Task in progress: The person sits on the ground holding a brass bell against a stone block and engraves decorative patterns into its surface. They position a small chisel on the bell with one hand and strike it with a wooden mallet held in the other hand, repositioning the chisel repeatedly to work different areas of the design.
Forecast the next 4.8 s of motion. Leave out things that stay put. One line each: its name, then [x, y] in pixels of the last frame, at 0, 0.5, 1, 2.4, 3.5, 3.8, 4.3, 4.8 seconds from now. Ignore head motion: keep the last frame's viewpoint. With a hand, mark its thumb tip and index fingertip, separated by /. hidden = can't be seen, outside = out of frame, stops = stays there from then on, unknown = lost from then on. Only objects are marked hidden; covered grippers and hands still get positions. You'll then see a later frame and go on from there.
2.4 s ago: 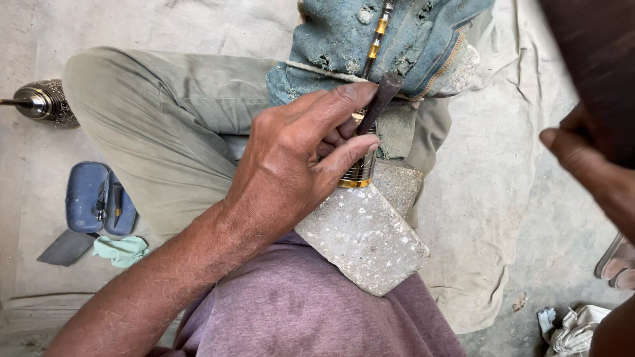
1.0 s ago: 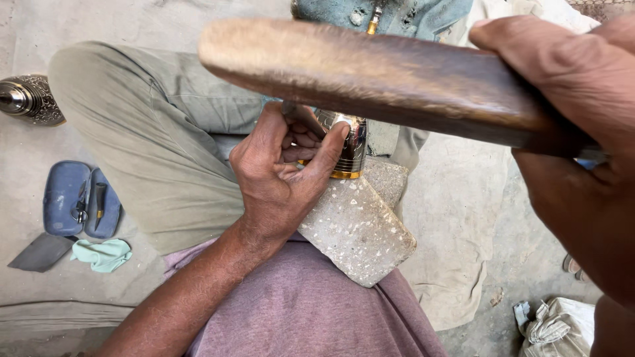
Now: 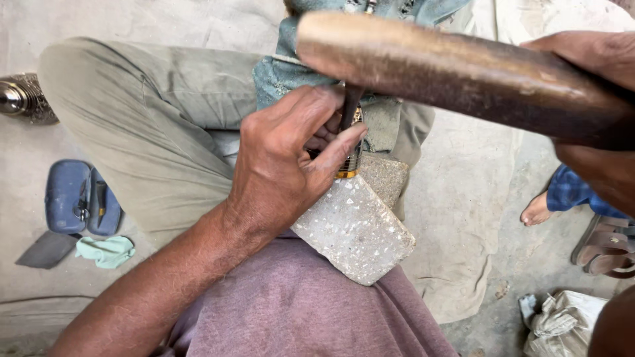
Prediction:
dark metal chisel: [349, 107] [387, 105] [402, 119] [421, 143] [414, 173] [411, 142] [407, 121] [379, 89]
wooden mallet stick: [476, 81] [511, 101] [501, 133] [503, 200] [503, 233] [503, 217] [501, 141] [522, 196]
left hand: [361, 132]/[343, 102] [373, 140]/[378, 101] [382, 154]/[392, 119] [384, 156]/[418, 131] [401, 150]/[383, 156] [385, 158]/[426, 125] [380, 150]/[403, 108] [375, 128]/[367, 88]
right hand: [522, 134]/[536, 116] [506, 172]/[522, 153] [479, 186]/[503, 161] [455, 195]/[474, 193] [425, 202]/[447, 204] [452, 193]/[473, 198] [455, 184]/[469, 177] [498, 167]/[525, 146]

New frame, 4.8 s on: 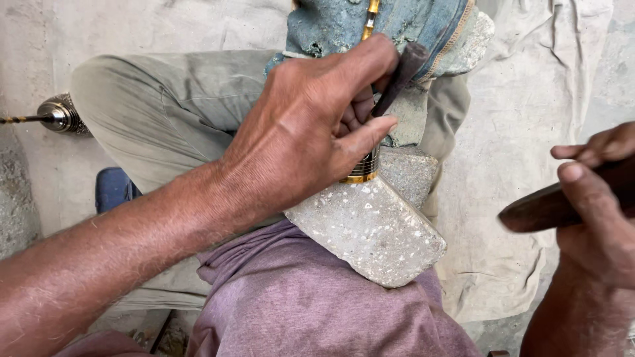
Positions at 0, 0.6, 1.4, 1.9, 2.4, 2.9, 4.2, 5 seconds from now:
dark metal chisel: [396, 83] [408, 99] [442, 150] [476, 153] [343, 116] [365, 111] [340, 119] [423, 117]
wooden mallet stick: [585, 193] [532, 88] [531, 187] [571, 255] [607, 142] [556, 50] [558, 13] [596, 112]
left hand: [394, 128]/[381, 84] [398, 134]/[407, 82] [404, 164]/[437, 132] [427, 163]/[465, 143] [365, 150]/[345, 116] [374, 145]/[356, 97] [365, 137]/[339, 125] [403, 154]/[425, 100]
right hand: [554, 159]/[590, 131] [569, 136]/[589, 118] [480, 204]/[497, 200] [474, 202]/[504, 206] [525, 168]/[554, 146] [589, 111]/[618, 79] [601, 92]/outside [518, 181]/[543, 154]

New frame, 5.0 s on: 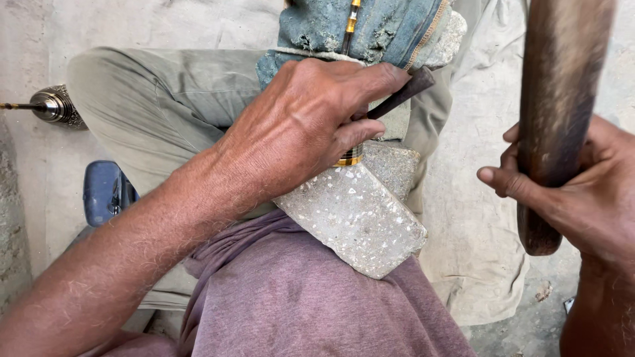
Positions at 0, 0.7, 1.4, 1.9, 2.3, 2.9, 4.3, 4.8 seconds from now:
dark metal chisel: [399, 97] [407, 112] [462, 113] [368, 64] [399, 46] [401, 30] [408, 49] [424, 113]
wooden mallet stick: [558, 104] [554, 132] [541, 248] [436, 205] [530, 166] [502, 147] [496, 142] [521, 166]
left hand: [381, 134]/[400, 80] [385, 138]/[413, 97] [404, 139]/[439, 98] [355, 111]/[363, 55] [377, 95]/[397, 34] [377, 82]/[397, 20] [381, 96]/[403, 40] [381, 129]/[439, 98]
right hand: [491, 170]/[513, 145] [474, 198]/[491, 182] [455, 247]/[471, 239] [422, 206]/[422, 196] [456, 200]/[484, 165] [442, 190]/[464, 156] [433, 192]/[455, 156] [437, 178]/[463, 166]

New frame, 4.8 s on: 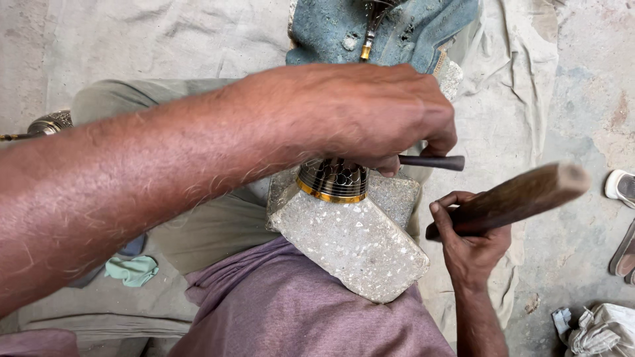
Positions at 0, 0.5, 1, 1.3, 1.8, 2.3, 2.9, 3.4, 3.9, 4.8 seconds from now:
dark metal chisel: [427, 162] [424, 185] [426, 158] [419, 133] [424, 130] [421, 141] [429, 176] [416, 209] [345, 99] [329, 111]
wooden mallet stick: [511, 200] [509, 249] [541, 245] [550, 194] [563, 207] [548, 188] [521, 220] [475, 234] [561, 202] [596, 17]
left hand: [387, 174]/[439, 148] [383, 183]/[432, 180] [391, 172]/[435, 146] [387, 161]/[416, 118] [395, 160]/[426, 112] [395, 169]/[426, 125] [392, 173]/[431, 159] [408, 196]/[416, 202] [358, 141]/[340, 107] [353, 138]/[332, 119]
right hand: [435, 209]/[459, 198] [440, 212]/[458, 216] [468, 219]/[487, 218] [477, 200]/[494, 195] [526, 185]/[563, 168] [467, 232]/[490, 214] [445, 245]/[454, 242] [439, 233]/[455, 235] [506, 199]/[539, 176] [579, 102]/[593, 82]

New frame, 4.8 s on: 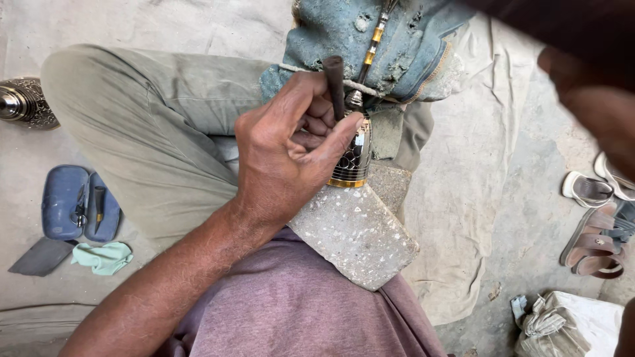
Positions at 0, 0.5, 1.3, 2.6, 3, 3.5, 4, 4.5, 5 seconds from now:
dark metal chisel: [336, 89] [386, 70] [400, 83] [334, 79] [375, 71] [313, 54] [295, 92] [307, 88] [312, 87]
wooden mallet stick: [575, 22] [598, 174] [574, 102] [585, 41] [530, 54] [510, 109] [479, 158] [452, 150] [481, 133]
left hand: [358, 119]/[339, 97] [380, 114]/[380, 66] [386, 121]/[398, 75] [363, 104]/[332, 100] [375, 110]/[370, 76] [338, 100]/[327, 70] [305, 121]/[298, 97] [309, 119]/[309, 85] [329, 125]/[326, 89]
right hand: [555, 101]/[569, 83] [548, 147]/[580, 112] [516, 139]/[531, 122] [519, 107]/[533, 89] [520, 101]/[536, 92] [461, 154]/[478, 127] [410, 234]/[424, 175] [391, 221]/[407, 161] [397, 212]/[423, 163]

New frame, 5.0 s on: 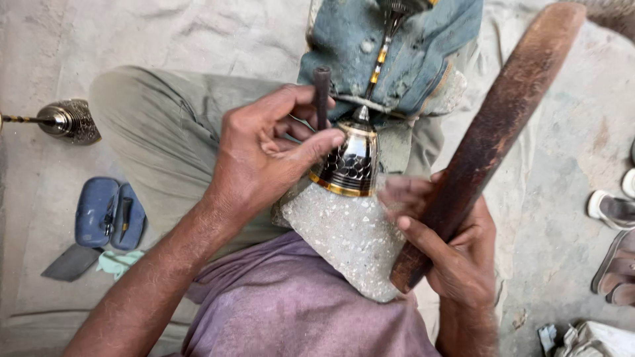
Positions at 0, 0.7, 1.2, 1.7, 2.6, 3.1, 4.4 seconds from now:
dark metal chisel: [321, 101] [337, 76] [351, 77] [366, 82] [385, 103] [393, 112] [391, 160]
wooden mallet stick: [488, 144] [511, 10] [586, 7] [514, 48] [563, 69] [587, 93] [590, 158]
left hand: [337, 136]/[334, 102] [357, 109]/[342, 82] [366, 112]/[353, 67] [373, 119]/[364, 72] [379, 142]/[379, 87] [378, 146]/[386, 97] [369, 189]/[394, 145]
right hand: [406, 222]/[431, 174] [507, 64]/[531, 7] [565, 76]/[568, 61] [558, 90]/[566, 84] [541, 132]/[553, 121] [531, 155]/[545, 154] [520, 192]/[529, 191]

